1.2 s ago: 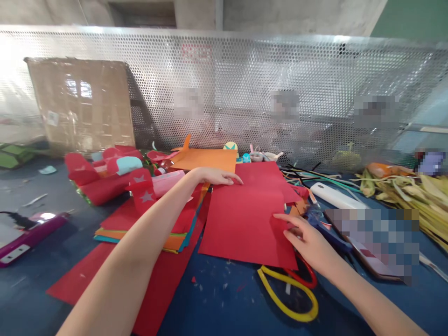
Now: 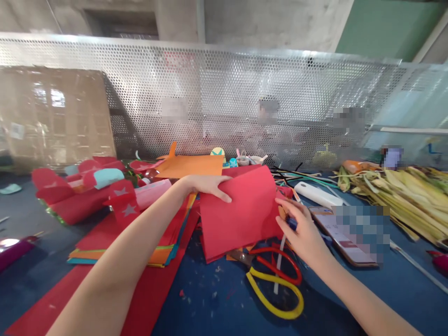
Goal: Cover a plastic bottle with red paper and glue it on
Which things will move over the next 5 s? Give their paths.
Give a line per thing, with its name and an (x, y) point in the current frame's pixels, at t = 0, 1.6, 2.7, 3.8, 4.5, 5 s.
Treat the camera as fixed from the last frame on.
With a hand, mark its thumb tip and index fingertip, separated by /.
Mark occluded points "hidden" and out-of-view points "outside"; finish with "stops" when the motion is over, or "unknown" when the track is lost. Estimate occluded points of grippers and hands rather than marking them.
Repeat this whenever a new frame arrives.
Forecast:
red paper sheet: (239, 213) (255, 195) (262, 201) (270, 202) (260, 202) (272, 201)
plastic bottle with green cap: hidden hidden (243, 131) (267, 176) (257, 157) (276, 166)
right hand: (280, 215)/(276, 202) (278, 209)/(278, 203) (295, 196)/(302, 174) (277, 175)/(263, 164) (262, 186)/(261, 172) (282, 176)/(266, 172)

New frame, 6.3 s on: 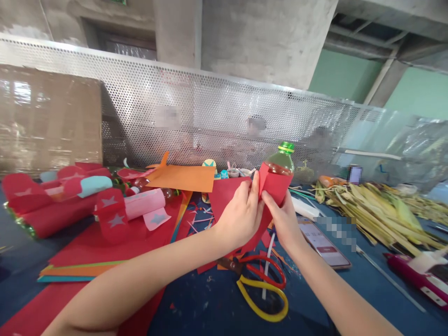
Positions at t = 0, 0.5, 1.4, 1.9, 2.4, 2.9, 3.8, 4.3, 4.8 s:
red paper sheet: (267, 203) (269, 198) (271, 197) (261, 210) (267, 202) (279, 194) (278, 192) (260, 206) (252, 210)
plastic bottle with green cap: (277, 177) (281, 173) (284, 175) (277, 178) (279, 179) (291, 186) (292, 184) (275, 183) (265, 181)
left hand: (262, 202)/(265, 175) (255, 209)/(264, 184) (261, 216)/(273, 191) (268, 200)/(261, 188) (273, 224)/(254, 184) (263, 206)/(262, 186) (258, 204)/(267, 191) (266, 200)/(258, 186) (265, 206)/(258, 186)
right hand: (263, 191)/(267, 182) (266, 190)/(271, 182) (272, 185)/(273, 179) (277, 178)/(265, 180) (275, 181)/(269, 182) (296, 177)/(290, 179) (283, 179)/(284, 178) (267, 188)/(262, 187) (271, 183)/(260, 184)

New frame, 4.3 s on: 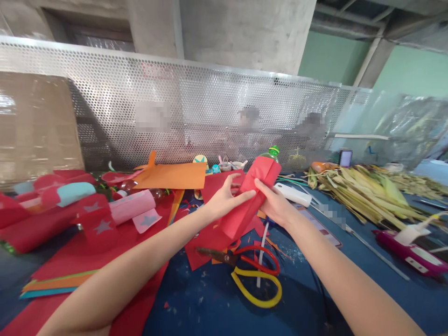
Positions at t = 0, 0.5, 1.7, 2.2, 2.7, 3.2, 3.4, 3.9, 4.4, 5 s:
red paper sheet: (249, 199) (242, 204) (232, 189) (230, 189) (231, 192) (229, 191) (227, 190) (226, 186) (227, 187) (232, 214)
plastic bottle with green cap: (262, 175) (253, 173) (225, 175) (222, 177) (225, 177) (224, 177) (221, 177) (222, 176) (223, 176) (233, 197)
left hand: (254, 192)/(247, 179) (253, 198)/(247, 179) (237, 175)/(234, 175) (233, 175)/(227, 175) (234, 178)/(236, 179) (234, 177)/(233, 176) (229, 175)/(230, 176) (227, 175)/(231, 176) (228, 175)/(232, 176) (223, 187)/(226, 190)

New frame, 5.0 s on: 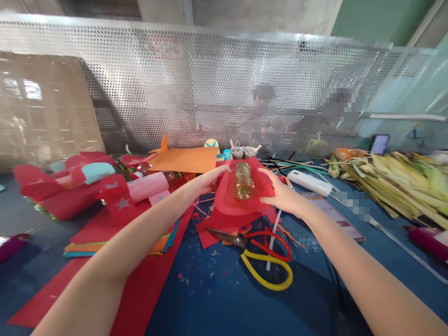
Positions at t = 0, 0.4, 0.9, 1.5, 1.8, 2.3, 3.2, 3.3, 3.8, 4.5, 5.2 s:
plastic bottle with green cap: (244, 181) (247, 187) (231, 183) stops
left hand: (234, 171)/(237, 174) (245, 213)/(259, 190) (225, 229)/(232, 215) (212, 219)/(211, 222) (213, 213)/(198, 221) (212, 213)/(200, 219) (210, 219)/(224, 222) (210, 219)/(224, 222) (210, 219)/(222, 222) (198, 221)/(205, 226) (200, 214)/(200, 222)
right hand: (262, 198)/(258, 173) (261, 203)/(257, 191) (270, 233)/(264, 216) (271, 215)/(271, 220) (267, 212)/(270, 217) (266, 212)/(270, 216) (247, 220)/(231, 219) (241, 224)/(225, 222) (270, 224)/(250, 223) (288, 223)/(273, 224) (284, 220)/(275, 220)

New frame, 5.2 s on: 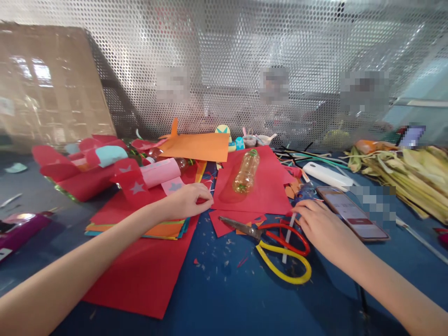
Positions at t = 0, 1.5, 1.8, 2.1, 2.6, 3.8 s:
red paper sheet: (252, 189) (258, 167) (258, 144) (257, 155) (259, 169) (245, 163)
scissors with red and yellow handles: (273, 244) hidden (304, 216) (296, 195) (305, 200) (287, 234)
left hand: (212, 202)/(211, 210) (245, 135)/(244, 131) (235, 142)/(229, 133) (234, 148)/(231, 142) (252, 172)/(250, 163) (234, 151)/(231, 139)

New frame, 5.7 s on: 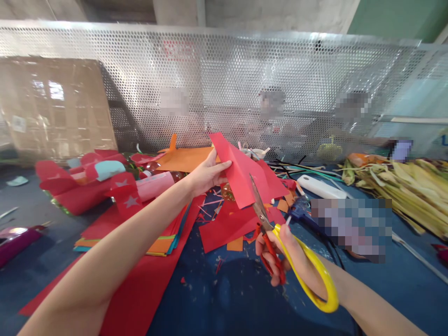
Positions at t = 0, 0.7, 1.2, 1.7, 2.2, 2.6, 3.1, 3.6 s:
red paper sheet: (244, 174) (238, 170) (235, 169) (235, 170) (242, 176) stops
left hand: (235, 164)/(231, 143) (232, 161)/(228, 140) (231, 161)/(229, 144) (233, 161)/(233, 157) (238, 167)/(241, 165) stops

